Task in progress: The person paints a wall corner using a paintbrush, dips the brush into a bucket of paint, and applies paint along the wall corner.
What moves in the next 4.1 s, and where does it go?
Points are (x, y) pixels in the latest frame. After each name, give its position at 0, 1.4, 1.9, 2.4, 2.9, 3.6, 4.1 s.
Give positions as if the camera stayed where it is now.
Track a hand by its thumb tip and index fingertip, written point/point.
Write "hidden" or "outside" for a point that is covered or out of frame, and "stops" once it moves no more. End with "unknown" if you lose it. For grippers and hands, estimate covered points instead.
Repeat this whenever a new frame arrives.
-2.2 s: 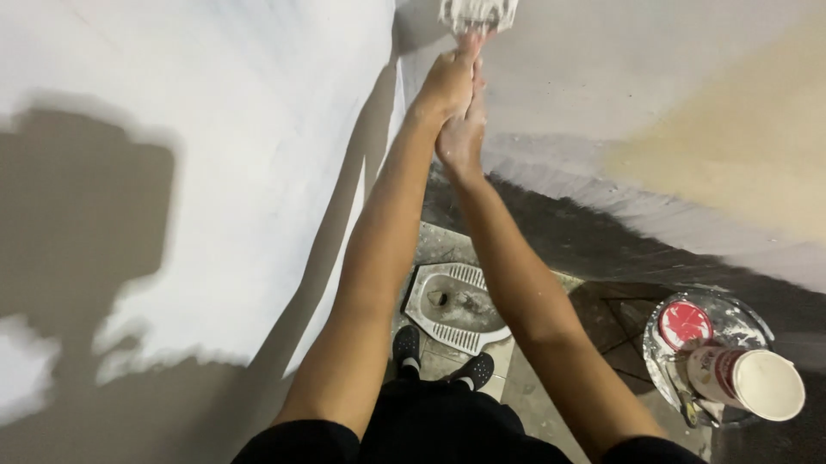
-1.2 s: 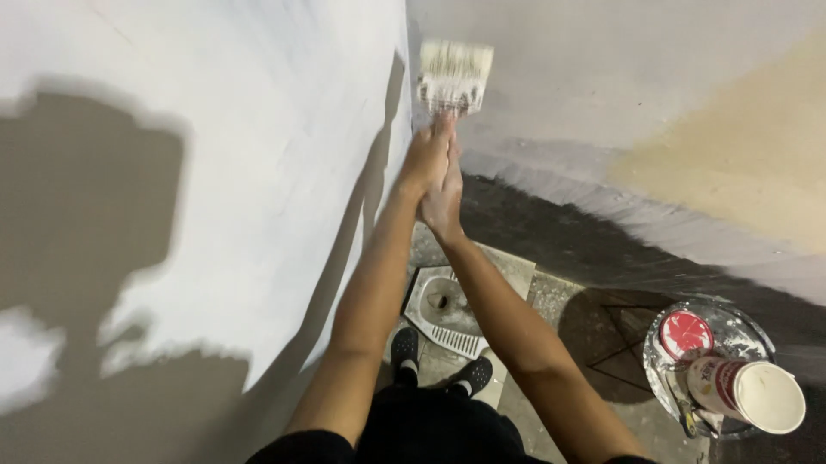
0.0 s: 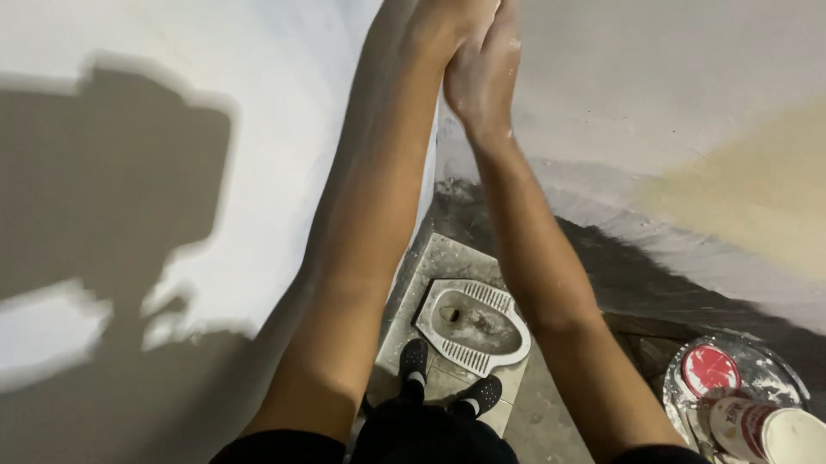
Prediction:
wide paintbrush with orange handle: hidden (455, 113) (445, 91) (440, 179) (454, 135) (449, 122) (445, 113)
left hand: outside/(490, 18) (458, 134)/(458, 159) (451, 103)/(444, 108) (451, 186)/(442, 192) (450, 166)/(448, 153) (478, 37)/(469, 34) (452, 138)/(443, 129)
right hand: (465, 14)/outside (437, 173)/(452, 149) (415, 153)/(422, 144) (434, 198)/(420, 200) (440, 171)/(431, 163) (438, 67)/(447, 42) (423, 168)/(423, 164)

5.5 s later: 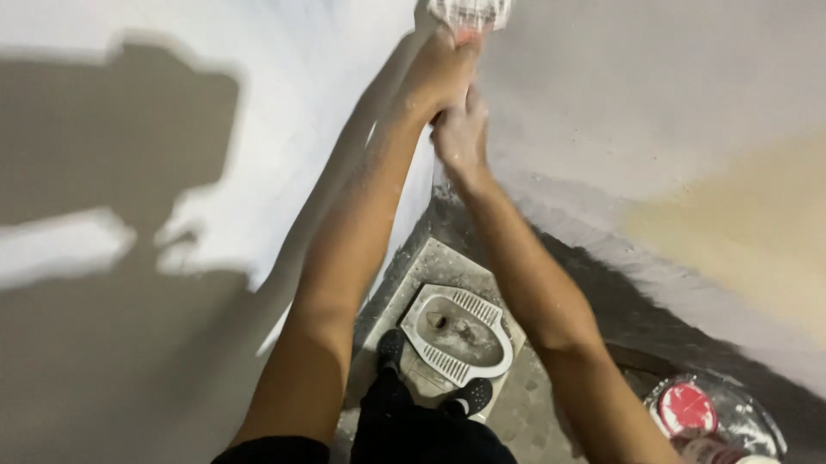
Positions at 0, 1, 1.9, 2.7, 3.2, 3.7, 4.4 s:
wide paintbrush with orange handle: (470, 17) (475, 22) (453, 162) (482, 75) hidden hidden (466, 98)
left hand: (477, 33)/(465, 49) (475, 30)/(471, 27) (462, 164)/(465, 154) (488, 92)/(492, 94) unknown
right hand: (456, 82)/(441, 88) (454, 101)/(459, 97) (449, 190)/(438, 199) (477, 118)/(453, 133) outside outside/(471, 1) (463, 137)/(446, 146)

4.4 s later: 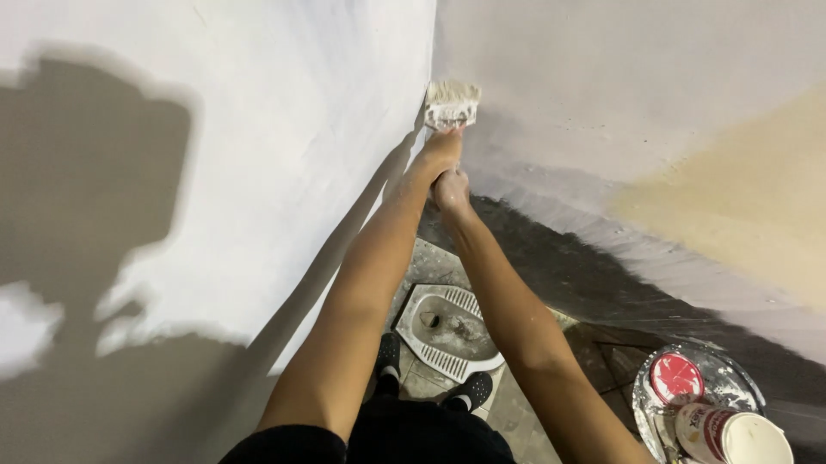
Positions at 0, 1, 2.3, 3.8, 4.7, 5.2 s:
wide paintbrush with orange handle: (450, 116) (506, 66) (489, 109) (484, 159) (488, 148) (488, 139)
left hand: (459, 130)/(455, 132) (510, 81)/(520, 108) (484, 132)/(501, 135) (469, 179)/(480, 192) (482, 170)/(485, 184) (471, 160)/(480, 169)
right hand: (449, 157)/(432, 166) (508, 111)/(471, 129) (469, 162)/(482, 148) (477, 177)/(462, 187) (490, 172)/(467, 182) (478, 145)/(469, 156)

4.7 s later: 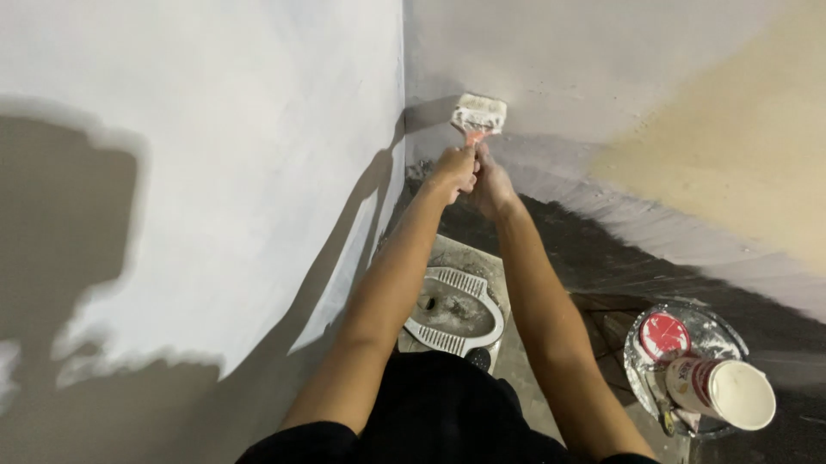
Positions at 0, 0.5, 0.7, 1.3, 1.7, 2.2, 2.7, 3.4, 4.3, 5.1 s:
wide paintbrush with orange handle: (478, 124) (477, 115) (478, 91) (486, 55) (486, 67) (481, 101) (474, 122) (503, 58) outside (478, 136)
left hand: (474, 146)/(478, 160) (462, 136)/(471, 146) (463, 113)/(476, 124) (479, 81)/(484, 73) (476, 93)/(486, 85) (472, 132)/(485, 124) (466, 149)/(477, 149) (486, 71)/(490, 86) (510, 27)/(523, 28) (466, 159)/(473, 169)
right hand: (481, 147)/(460, 159) (467, 122)/(459, 134) (468, 99)/(454, 112) (478, 65)/(472, 75) (477, 76)/(465, 97) (477, 121)/(461, 139) (470, 144)/(450, 160) (492, 64)/(476, 70) (527, 7)/(501, 50) (472, 148)/(462, 170)

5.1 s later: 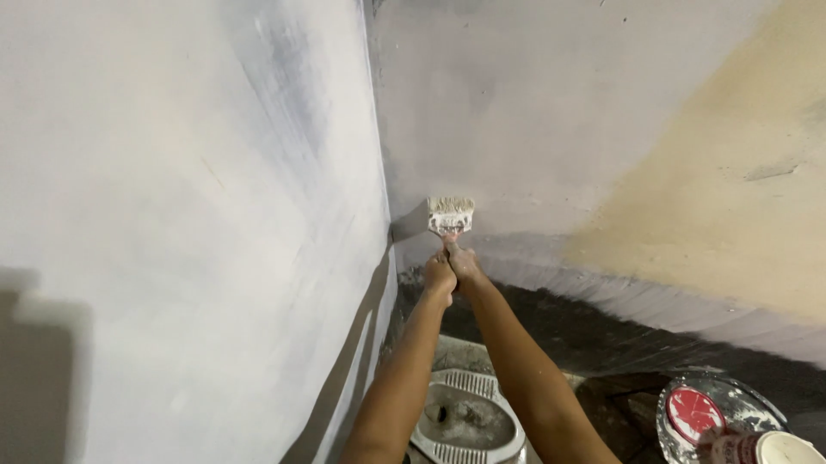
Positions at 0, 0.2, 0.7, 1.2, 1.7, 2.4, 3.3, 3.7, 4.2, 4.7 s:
wide paintbrush with orange handle: (450, 223) (450, 239) (466, 186) (486, 129) (468, 210) (483, 226) (481, 223) (483, 265) (500, 227) (547, 177)
left hand: (443, 244)/(452, 251) (443, 258)/(448, 270) (451, 208)/(463, 215) (472, 173)/(480, 164) (455, 235)/(465, 239) (468, 246)/(476, 252) (468, 248)/(477, 251) (473, 276)/(477, 290) (489, 249)/(498, 254) (527, 213)/(536, 206)
right hand: (446, 234)/(441, 255) (446, 250)/(442, 263) (461, 196)/(449, 216) (481, 154)/(461, 181) (461, 222)/(455, 248) (477, 236)/(467, 255) (476, 231)/(467, 255) (475, 270)/(470, 281) (495, 237)/(485, 252) (542, 195)/(517, 218)

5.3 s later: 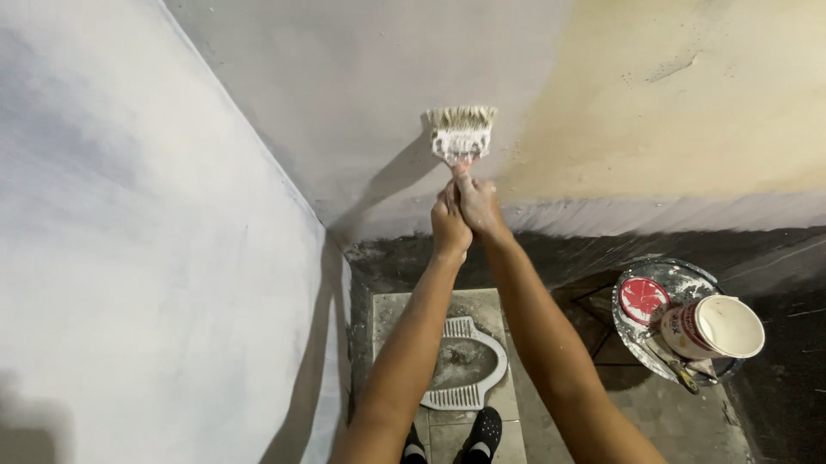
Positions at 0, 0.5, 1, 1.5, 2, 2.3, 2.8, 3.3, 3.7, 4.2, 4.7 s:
wide paintbrush with orange handle: (461, 146) (445, 209) (452, 193) (466, 105) (459, 163) (459, 194) (462, 171) (443, 47) (438, 171) (438, 177) (408, 62)
left hand: (451, 184)/(464, 178) (440, 233)/(452, 241) (445, 216)/(458, 223) (453, 160)/(463, 142) (451, 195)/(464, 196) (452, 215)/(461, 222) (459, 186)/(471, 193) (438, 97)/(443, 81) (434, 196)/(441, 198) (432, 194)/(444, 201) (412, 127)/(430, 109)
right hand: (458, 167)/(449, 194) (444, 222)/(442, 242) (448, 203)/(444, 224) (465, 131)/(445, 163) (458, 179)/(450, 204) (457, 197)/(451, 221) (454, 178)/(452, 192) (444, 63)/(434, 105) (435, 179)/(432, 193) (432, 189)/(430, 198) (405, 90)/(408, 135)

